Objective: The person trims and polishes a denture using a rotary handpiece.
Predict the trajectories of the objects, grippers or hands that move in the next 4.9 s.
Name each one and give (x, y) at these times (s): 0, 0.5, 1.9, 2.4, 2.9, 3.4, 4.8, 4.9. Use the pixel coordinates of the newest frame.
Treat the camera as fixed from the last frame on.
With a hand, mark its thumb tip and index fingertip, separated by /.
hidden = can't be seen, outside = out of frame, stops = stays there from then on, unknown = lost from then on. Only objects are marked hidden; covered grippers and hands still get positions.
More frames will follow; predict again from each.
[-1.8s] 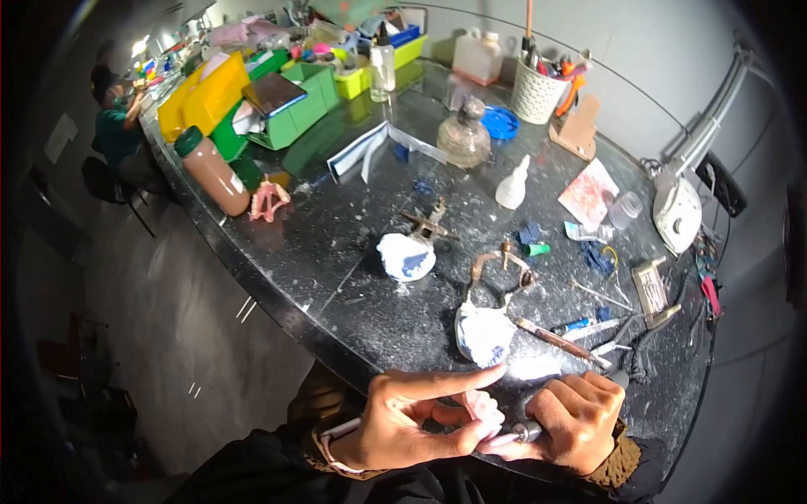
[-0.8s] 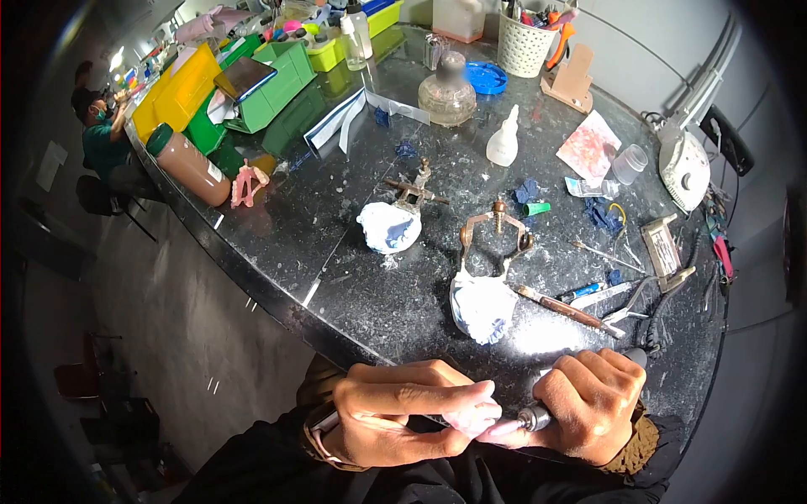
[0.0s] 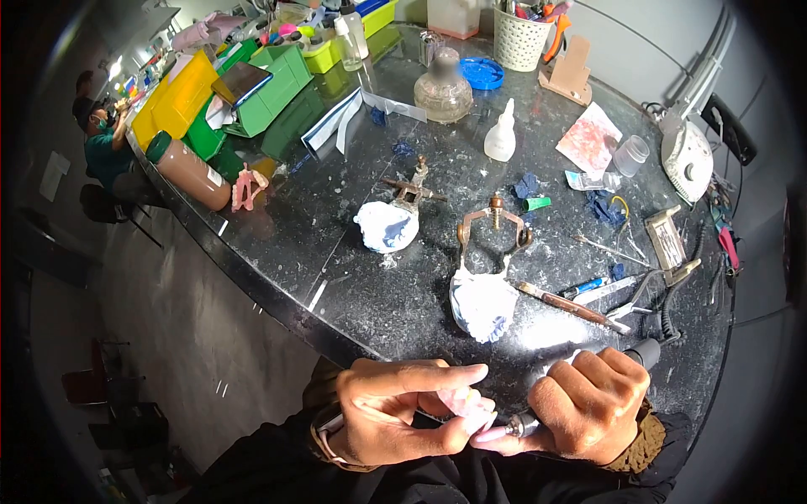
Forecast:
small pink partial denture: (468, 406) (466, 405) (470, 395) (474, 392) (481, 393) (501, 426) (526, 451) (528, 449)
rotary handpiece with pink bur: (526, 425) (526, 419) (531, 420) (524, 425) (542, 444) (555, 476) (580, 425) (576, 427)
left hand: (473, 415)/(477, 362) (471, 410)/(476, 363) (477, 414)/(485, 368) (483, 410)/(488, 371) (475, 413)/(468, 380) (466, 452)/(488, 413) (486, 473)/(505, 445) (488, 472)/(504, 446)
right hand: (478, 440)/(566, 410) (481, 429)/(560, 405) (484, 432)/(564, 404) (496, 425)/(568, 402) (493, 423)/(550, 402) (516, 434)/(531, 402) (524, 428)/(563, 397) (527, 420)/(562, 396)

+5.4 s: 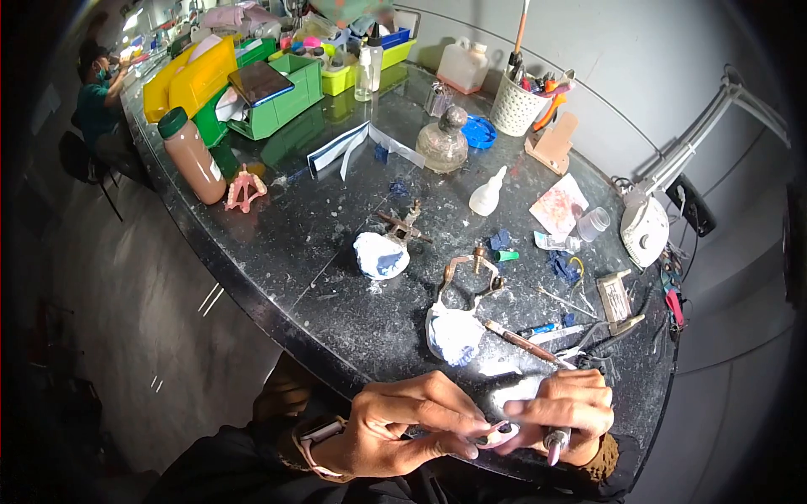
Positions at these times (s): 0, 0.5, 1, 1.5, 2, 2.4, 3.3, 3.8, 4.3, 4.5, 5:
small pink partial denture: (498, 433) (491, 428) (490, 416) (486, 412) (487, 421) (485, 438) (479, 444) (476, 447) (476, 437) (478, 433) (475, 423)
rotary handpiece with pink bur: (559, 436) (527, 437) (519, 432) (523, 427) (521, 433) (532, 436) (521, 432) (514, 441) (535, 460) (540, 461) (529, 431)
left hand: (472, 451)/(477, 434) (467, 447)/(478, 420) (474, 441)/(478, 416) (470, 442)/(474, 415) (467, 437)/(471, 421) (465, 442)/(475, 422) (465, 443)/(475, 430) (462, 442)/(473, 434) (460, 434)/(469, 424) (461, 431)/(471, 421) (461, 440)/(477, 401)
right hand: (494, 455)/(514, 409) (477, 443)/(532, 410) (475, 441)/(535, 413) (472, 445)/(549, 418) (476, 439)/(553, 424) (483, 447)/(559, 414) (501, 430)/(550, 411) (517, 433)/(543, 414) (481, 453)/(513, 419) (485, 446)/(499, 416) (474, 452)/(523, 408)

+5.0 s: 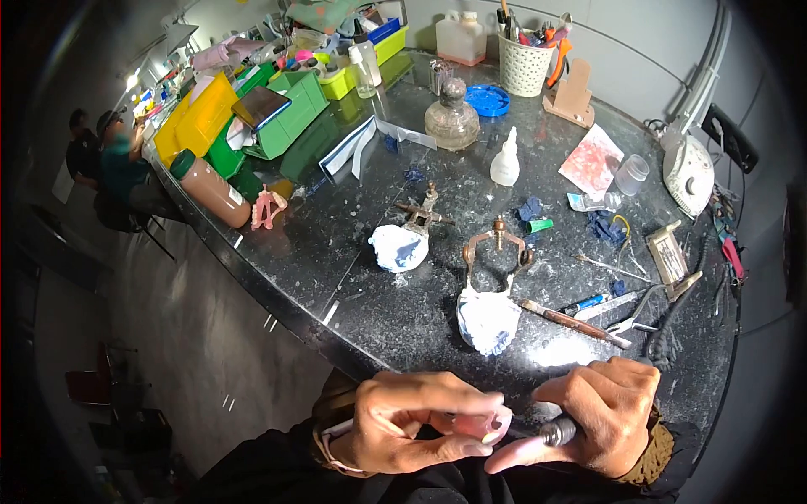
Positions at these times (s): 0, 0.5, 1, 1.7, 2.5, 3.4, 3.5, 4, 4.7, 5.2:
small pink partial denture: (489, 425) (492, 416) (490, 413) (494, 426) (494, 422) (487, 430) (485, 428) (485, 435) (460, 370) (408, 362)
rotary handpiece with pink bur: (560, 431) (544, 420) (545, 415) (569, 394) (537, 428) (535, 438) (536, 432) (554, 423) (559, 483) (576, 347)
left hand: (474, 444)/(489, 400) (484, 435)/(493, 395) (481, 429)/(486, 394) (484, 435)/(487, 405) (480, 426)/(479, 430) (480, 442)/(475, 446) (484, 444)/(476, 448) (471, 438)/(479, 444) (485, 449)/(498, 462) (429, 369)/(415, 324)
right hand: (496, 454)/(552, 404) (490, 446)/(564, 410) (493, 445)/(568, 410) (506, 440)/(575, 394) (493, 448)/(551, 415) (495, 449)/(557, 412) (496, 451)/(558, 412) (496, 463)/(539, 404) (514, 444)/(519, 439) (558, 327)/(567, 312)

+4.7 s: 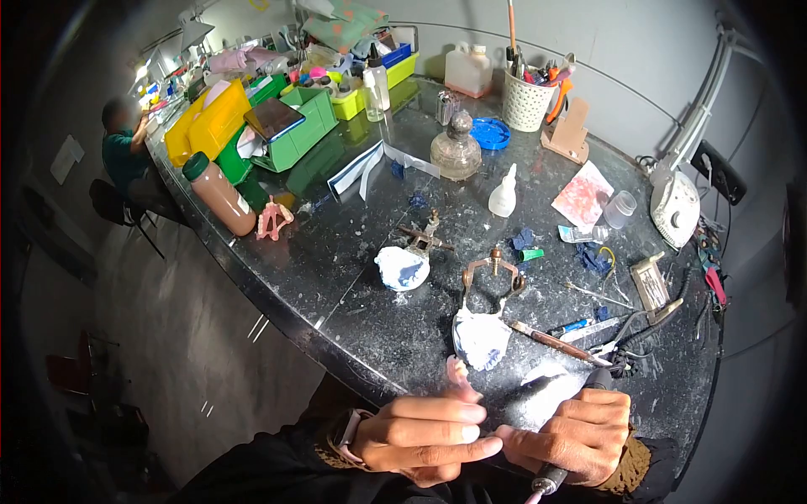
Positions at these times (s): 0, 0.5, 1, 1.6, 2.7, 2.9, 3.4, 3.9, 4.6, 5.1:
small pink partial denture: (460, 378) (409, 373) (443, 398) (472, 412) (488, 421) stops
rotary handpiece with pink bur: (550, 479) (562, 362) (506, 436) (522, 445) (525, 420) stops
left hand: (482, 448)/(494, 460) (427, 380)/(416, 338) (443, 406)/(448, 366) (462, 433)/(472, 399) (478, 438)/(490, 406) (480, 437)/(492, 405) (483, 434)/(494, 402) (482, 434)/(493, 400) (480, 439)/(496, 406) (480, 438)/(491, 408)
right hand: (506, 446)/(513, 438) (546, 345)/(555, 332) (481, 415)/(486, 374) (480, 434)/(506, 401) (488, 437)/(559, 410) (491, 446)/(559, 409) (489, 430)/(563, 412) (493, 435)/(564, 412) (500, 446)/(563, 403) (501, 448)/(564, 406)

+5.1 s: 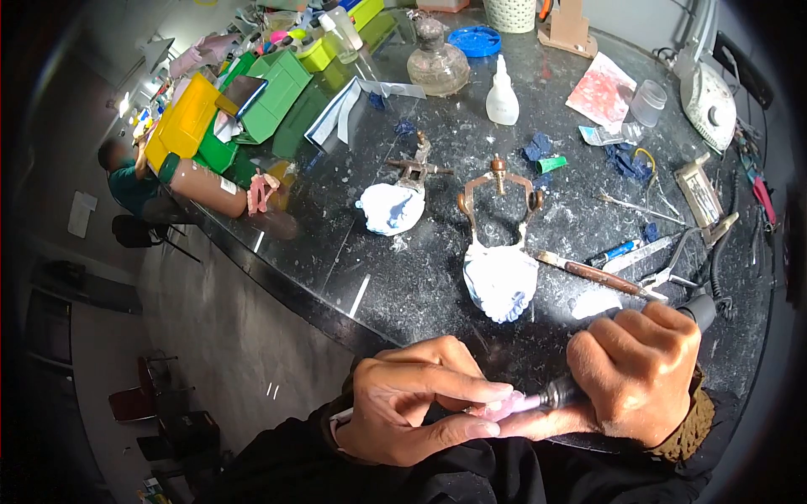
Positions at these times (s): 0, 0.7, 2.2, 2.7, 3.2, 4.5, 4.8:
small pink partial denture: (499, 406) (499, 402) (489, 415) (500, 416) (485, 430) (492, 445) (451, 427)
rotary handpiece with pink bur: (562, 392) (558, 389) (560, 413) (599, 428) (619, 455) (557, 432) (565, 466)
left hand: (490, 427)/(501, 389) (499, 425)/(492, 401) (475, 431)/(473, 406) (484, 434)/(479, 398) (475, 443)/(456, 395) (479, 442)/(438, 332) (471, 457)/(412, 317)
right hand: (528, 429)/(609, 373) (514, 407)/(605, 383) (503, 435)/(600, 397) (519, 438)/(535, 386) (544, 446)/(535, 402) (596, 403)/(605, 403) (520, 427)/(513, 396)

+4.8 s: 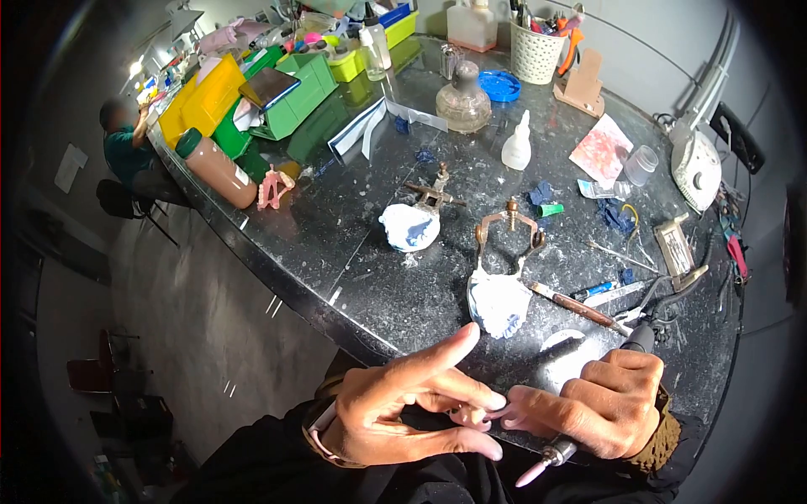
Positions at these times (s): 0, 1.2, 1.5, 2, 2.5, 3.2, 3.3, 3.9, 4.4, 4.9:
small pink partial denture: (472, 415) (510, 415) (511, 414) (504, 425) (502, 417) (501, 412) (502, 408) (506, 409) stops
rotary handpiece with pink bur: (562, 449) (554, 424) (551, 427) (554, 424) (546, 424) (540, 428) (541, 424) (554, 421) (546, 431) (546, 427)
left hand: (484, 443)/(462, 317) (473, 437)/(472, 439) (471, 433)/(477, 441) (462, 436)/(473, 433) (467, 430)/(478, 431) (471, 429)/(477, 432) (472, 428)/(475, 434) (480, 432)/(475, 441) (488, 430)/(490, 438) (487, 431)/(487, 436)
right hand: (519, 421)/(523, 389) (556, 417)/(583, 398) (567, 424)/(585, 400) (510, 438)/(594, 404) (512, 429)/(581, 402) (562, 427)/(575, 398) (563, 425)/(576, 397) (576, 422)/(596, 397) (575, 429)/(588, 396) (575, 430)/(586, 397)

